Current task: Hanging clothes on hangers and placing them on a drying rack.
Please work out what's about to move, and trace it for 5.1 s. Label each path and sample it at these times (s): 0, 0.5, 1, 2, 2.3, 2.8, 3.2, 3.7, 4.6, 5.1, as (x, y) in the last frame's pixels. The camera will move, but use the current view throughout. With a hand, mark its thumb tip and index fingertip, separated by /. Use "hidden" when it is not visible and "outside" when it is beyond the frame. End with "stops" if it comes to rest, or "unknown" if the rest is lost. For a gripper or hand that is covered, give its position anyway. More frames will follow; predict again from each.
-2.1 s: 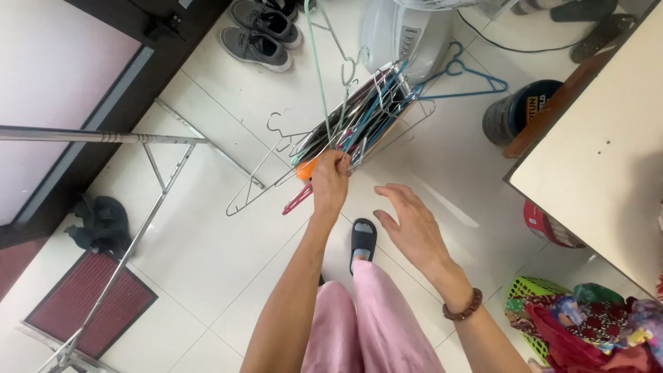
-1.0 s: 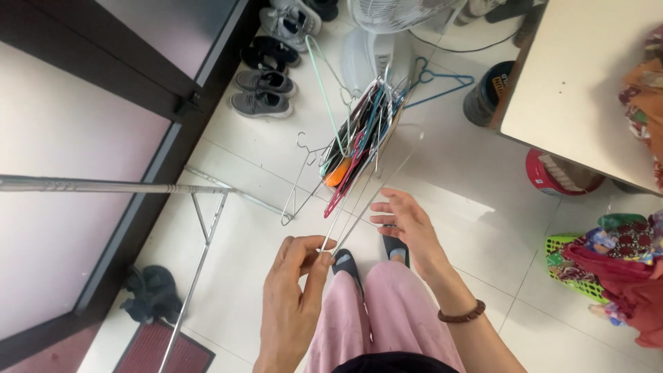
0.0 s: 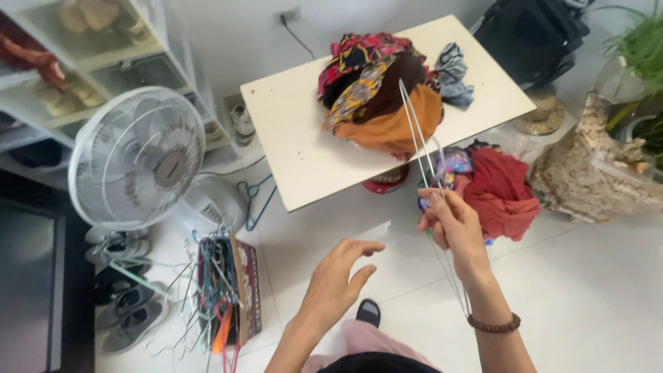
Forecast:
plain silver wire hanger: (435, 197) (464, 145) (434, 82) (469, 62) (462, 53) (400, 63) (406, 54) outside (438, 21) (465, 5)
red, black and yellow patterned shorts: (363, 52) (363, 52) (363, 52) (368, 60) (368, 43) (362, 61) (360, 58) (368, 32) (398, 28) (388, 63)
left hand: (372, 271)/(379, 249) (388, 148)/(394, 138) (356, 53)/(361, 53) (358, 63)/(353, 64) (365, 43)/(362, 45) (362, 50)/(355, 50) (339, 48)/(331, 47) outside outside (361, 6)/(355, 13)
right hand: (435, 195)/(423, 193) (468, 152)/(462, 143) (454, 78)/(452, 80) (487, 60)/(483, 62) (475, 54)/(476, 51) (384, 74)/(394, 56) (406, 47)/(405, 41) (434, 4)/outside (447, 24)/(448, 24) (467, 13)/(475, 8)

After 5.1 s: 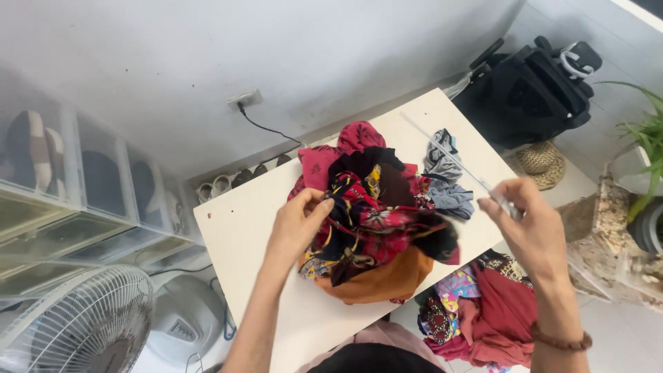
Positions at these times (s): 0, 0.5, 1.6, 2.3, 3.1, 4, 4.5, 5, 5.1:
plain silver wire hanger: (482, 186) (461, 247) (313, 197) (262, 217) (245, 330) outside outside outside outside
red, black and yellow patterned shorts: (378, 223) (366, 219) (329, 222) (312, 227) (282, 307) outside outside outside outside
left hand: (333, 205)/(326, 202) (326, 186)/(321, 184) (282, 213)/(285, 191) (212, 240)/(217, 225) (200, 352)/(206, 332) outside outside unknown
right hand: (487, 202)/(498, 193) (483, 246)/(473, 237) (397, 236)/(390, 218) (419, 209)/(419, 197) (413, 306)/(420, 283) outside outside outside outside

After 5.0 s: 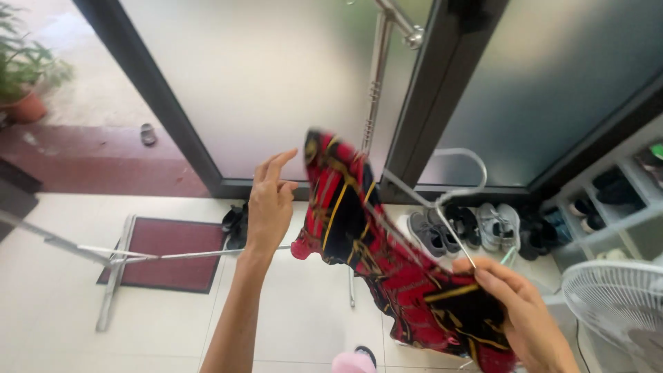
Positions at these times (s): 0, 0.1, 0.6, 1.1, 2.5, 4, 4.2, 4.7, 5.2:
plain silver wire hanger: (420, 212) (414, 195) (357, 128) (336, 63) hidden hidden hidden hidden hidden
red, black and yellow patterned shorts: (394, 264) (385, 261) (382, 235) (358, 172) (266, 175) stops
chrome hanger with small hooks: hidden hidden hidden hidden (484, 290) (460, 292) (458, 293) (477, 296) (490, 296)
thin grey wire hanger: hidden hidden hidden hidden (413, 263) (384, 264) (385, 264) (395, 265) (393, 274)
left hand: (287, 186)/(294, 154) (298, 186)/(304, 160) (323, 164)/(332, 148) (292, 129)/(302, 117) (377, 289)/(390, 292) (367, 276)/(375, 255) (371, 274)/(378, 254) (388, 260)/(389, 263) (380, 281)/(385, 267)
right hand: (476, 272)/(456, 273) (465, 253)/(447, 254) (398, 166)/(381, 173) (354, 105)/(343, 103) (407, 309)/(405, 305) (424, 302)/(442, 310) (421, 305)/(437, 315) (457, 313)/(461, 318) (474, 317)/(473, 324)

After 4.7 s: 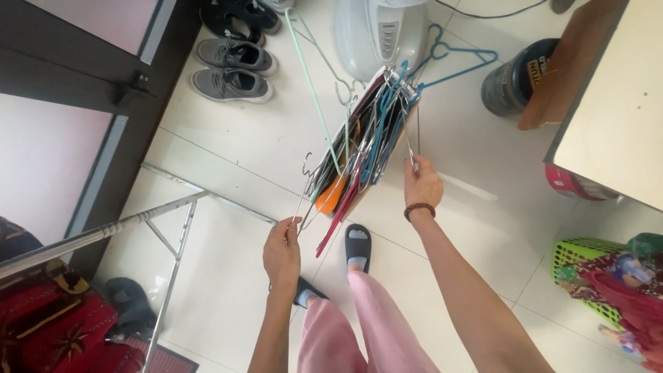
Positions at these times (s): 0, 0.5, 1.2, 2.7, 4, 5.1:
chrome hanger with small hooks: (411, 130) (428, 121) (446, 118) (545, 175) outside outside
thin grey wire hanger: (306, 207) (313, 194) (322, 201) (313, 206) (313, 206) hidden
left hand: (293, 223)/(298, 220) (312, 229)/(298, 205) (331, 248)/(335, 222) (416, 160)/(421, 138) (583, 176)/(574, 149) outside
right hand: (407, 162)/(414, 159) (430, 159)/(434, 161) (453, 154)/(449, 159) (542, 236)/(525, 247) (650, 291)/(618, 286) outside

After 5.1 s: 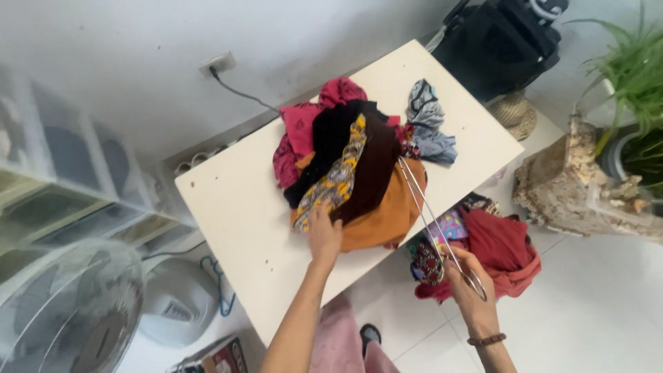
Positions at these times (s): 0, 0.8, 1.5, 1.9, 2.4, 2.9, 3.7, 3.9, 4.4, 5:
chrome hanger with small hooks: (435, 238) (425, 188) (398, 108) (414, 95) (368, 73) (396, 100) (424, 112) (406, 99) (391, 45) (330, 12)
dark brown underwear: (373, 171) (373, 171) (373, 140) (373, 128) (359, 135) (329, 128) (319, 131) (330, 141) (319, 137) (269, 186)
left hand: (342, 219)/(331, 200) (339, 193)/(339, 180) (339, 64)/(329, 61) (374, 55)/(365, 50) (401, 16)/(401, 14) outside (335, 72)/(334, 24) (351, 78)/(371, 36) (344, 48)/(337, 49) (242, 70)/(240, 78)
right hand: (447, 264)/(445, 250) (424, 197)/(422, 190) (403, 121)/(401, 114) (409, 102)/(406, 94) (385, 99)/(377, 82) (398, 111)/(393, 112) (438, 117)/(425, 122) (407, 101)/(397, 104) (441, 65)/(447, 77) (327, 171)/(318, 172)

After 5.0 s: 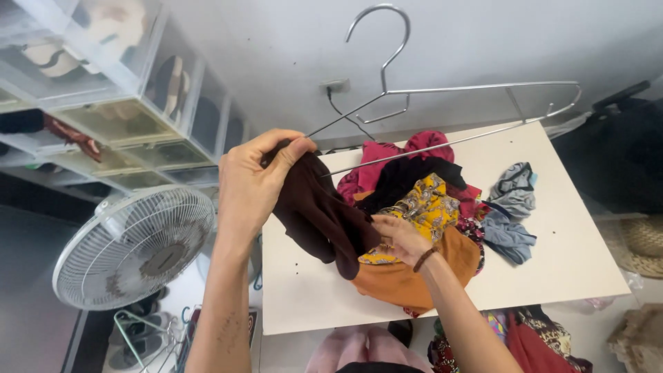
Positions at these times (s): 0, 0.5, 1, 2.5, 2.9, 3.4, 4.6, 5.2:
chrome hanger with small hooks: (404, 116) (258, 203) outside outside outside outside outside hidden
dark brown underwear: (321, 212) (266, 255) outside outside outside outside outside outside
left hand: (306, 142)/(307, 143) (171, 262)/(177, 256) outside outside outside outside outside unknown
right hand: (376, 224)/(369, 220) (380, 192)/(367, 199) (281, 241)/(290, 230) outside outside outside outside unknown

